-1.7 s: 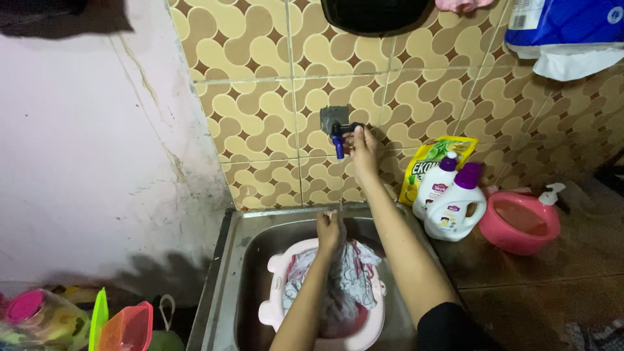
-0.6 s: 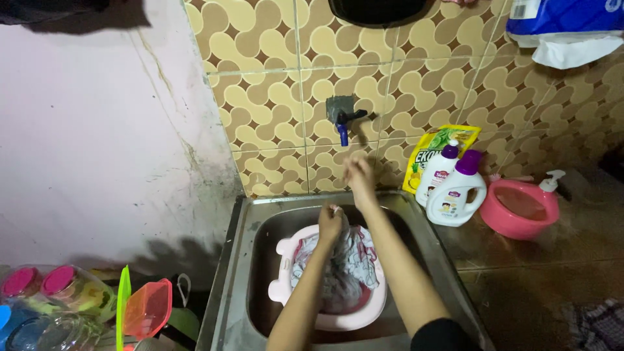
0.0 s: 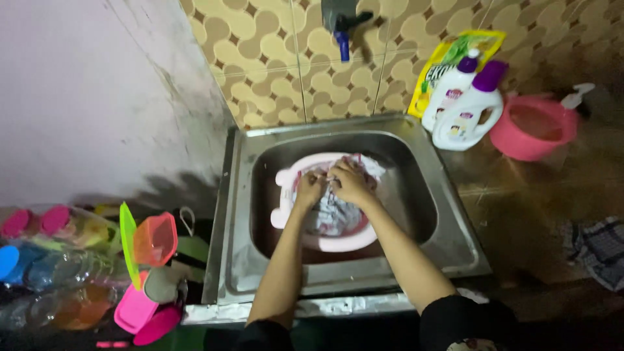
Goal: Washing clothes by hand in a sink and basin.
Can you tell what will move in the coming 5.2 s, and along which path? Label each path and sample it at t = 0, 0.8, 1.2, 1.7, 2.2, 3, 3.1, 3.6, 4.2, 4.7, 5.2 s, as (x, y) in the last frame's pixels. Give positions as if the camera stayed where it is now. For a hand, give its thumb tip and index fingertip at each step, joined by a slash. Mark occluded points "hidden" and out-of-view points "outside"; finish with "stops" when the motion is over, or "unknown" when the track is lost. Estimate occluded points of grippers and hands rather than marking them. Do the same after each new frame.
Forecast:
white patterned garment with pink trim: (333, 202) (335, 209) (340, 198) (339, 199) (340, 204) (335, 212) (334, 213) (338, 210) (340, 202) (351, 208) (348, 208)
left hand: (323, 177)/(322, 178) (316, 166)/(315, 168) (317, 167)/(313, 173) (305, 179)/(303, 174) (310, 184)/(304, 181) (324, 197)/(314, 196) (330, 204)/(318, 189) (321, 200)/(319, 186) (315, 171)/(319, 174) (323, 181)/(330, 185) (322, 180)/(325, 191)
right hand: (333, 182)/(330, 175) (349, 182)/(350, 172) (363, 159)/(363, 155) (362, 156)/(362, 152) (362, 160)/(361, 156) (338, 211)/(341, 192) (337, 212)/(336, 191) (350, 175)/(348, 162) (364, 165)/(365, 162) (316, 202)/(316, 193) (313, 198)/(316, 194)

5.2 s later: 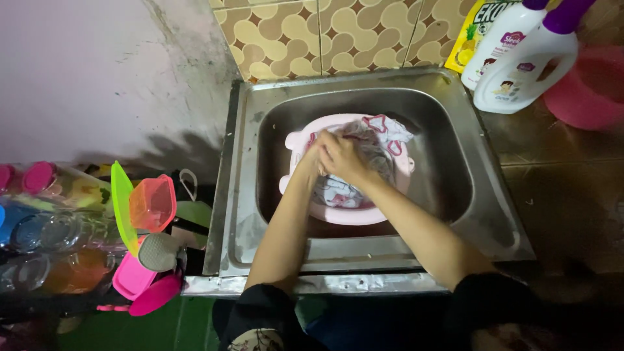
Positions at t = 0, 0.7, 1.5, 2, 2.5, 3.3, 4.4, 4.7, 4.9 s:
white patterned garment with pink trim: (359, 161) (348, 170) (345, 170) (350, 165) (354, 167) (348, 169) (349, 163) (349, 151) (354, 154)
left hand: (332, 132)/(335, 144) (334, 136)/(335, 148) (338, 136)/(341, 151) (341, 149)/(328, 146) (344, 157)/(333, 128) (335, 140)/(331, 124) (323, 113)/(330, 113) (318, 106)/(328, 99) (331, 108)/(357, 115)
right hand: (320, 148)/(324, 144) (344, 125)/(347, 123) (341, 125)/(346, 123) (367, 131)/(364, 119) (367, 124)/(373, 125) (344, 120)/(354, 117) (350, 119)/(354, 117) (363, 110)/(355, 101) (375, 94)/(378, 104)

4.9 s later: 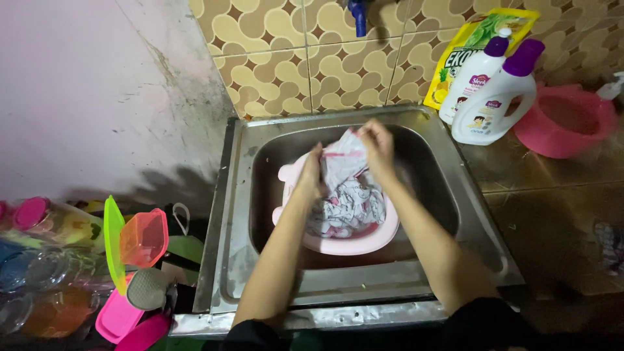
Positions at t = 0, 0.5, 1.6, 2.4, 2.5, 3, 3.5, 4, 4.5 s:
white patterned garment with pink trim: (345, 185) (342, 205) (344, 206) (350, 200) (349, 200) (354, 201) (349, 203) (348, 194) (344, 192)
left hand: (323, 143)/(347, 150) (333, 166)/(339, 171) (334, 169)/(342, 176) (328, 169)/(341, 173) (329, 170)/(342, 175) (334, 165)/(345, 173) (331, 170)/(344, 173) (339, 159)/(333, 170) (318, 173)/(314, 169)
right hand: (363, 131)/(366, 141) (326, 162)/(333, 164) (332, 164)/(337, 166) (312, 182)/(319, 182) (313, 179)/(321, 179) (312, 183)/(317, 184) (318, 176)/(323, 179) (371, 132)/(375, 139) (383, 131)/(385, 141)

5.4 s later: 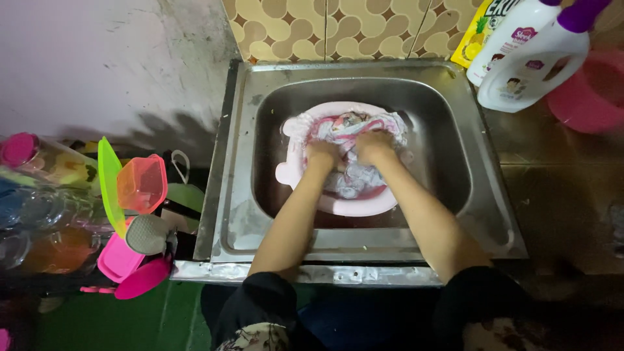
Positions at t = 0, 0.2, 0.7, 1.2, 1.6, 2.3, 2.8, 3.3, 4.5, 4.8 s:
white patterned garment with pink trim: (353, 156) (357, 156) (363, 140) (363, 154) (356, 162) (364, 160) (350, 160) (354, 163) (360, 159) (355, 164)
left hand: (344, 169)/(332, 158) (339, 171)/(334, 156) (317, 114)/(327, 117) (323, 138)/(330, 139) (337, 154)/(335, 147) (329, 161)/(331, 155) (325, 175)/(326, 172) (322, 170)/(324, 167) (322, 176)/(324, 171) (323, 176)/(325, 171)
right hand: (366, 157)/(367, 149) (375, 156)/(375, 147) (427, 83)/(427, 91) (339, 130)/(342, 130) (359, 122)/(364, 121) (330, 149)/(335, 148) (348, 132)/(351, 132) (362, 139)/(363, 137) (333, 149)/(334, 147) (377, 143)/(380, 135)

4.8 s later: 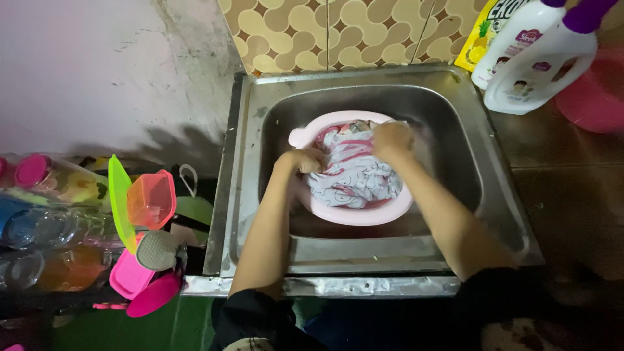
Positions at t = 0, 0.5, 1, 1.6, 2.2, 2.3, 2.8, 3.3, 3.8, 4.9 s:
white patterned garment with pink trim: (356, 168) (359, 164) (359, 157) (350, 148) (357, 146) (355, 159) (354, 164) stops
left hand: (324, 181)/(326, 175) (325, 184)/(327, 177) (341, 141)/(335, 121) (307, 99)/(300, 98) (332, 126)/(320, 136) (328, 150)/(323, 148) (323, 186)/(318, 173) (326, 185)/(320, 171) (325, 182)/(321, 174) (322, 183)/(314, 175)
right hand: (377, 146)/(380, 138) (387, 127)/(394, 114) (382, 87)/(385, 85) (381, 112)/(392, 81) (411, 100)/(406, 84) (403, 131)/(390, 113) (390, 129)/(394, 120) (332, 169)/(331, 156) (330, 156)/(334, 152) (326, 167)/(328, 159)

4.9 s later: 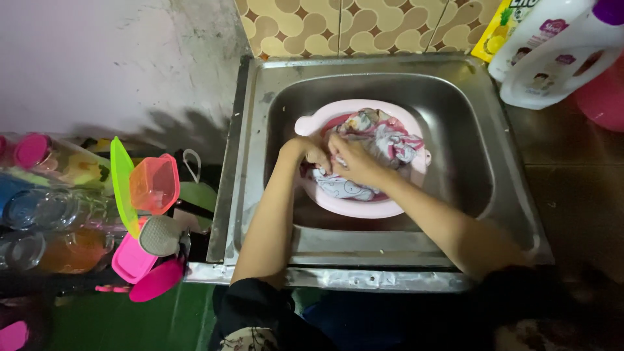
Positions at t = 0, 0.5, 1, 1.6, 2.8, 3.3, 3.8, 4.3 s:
right hand: (334, 160)/(336, 151) (337, 156)/(340, 152) (343, 143)/(340, 135) (337, 153)/(342, 151) (339, 151)/(339, 141) (332, 154)/(333, 148) (335, 167)/(331, 156) (333, 155)/(335, 153)

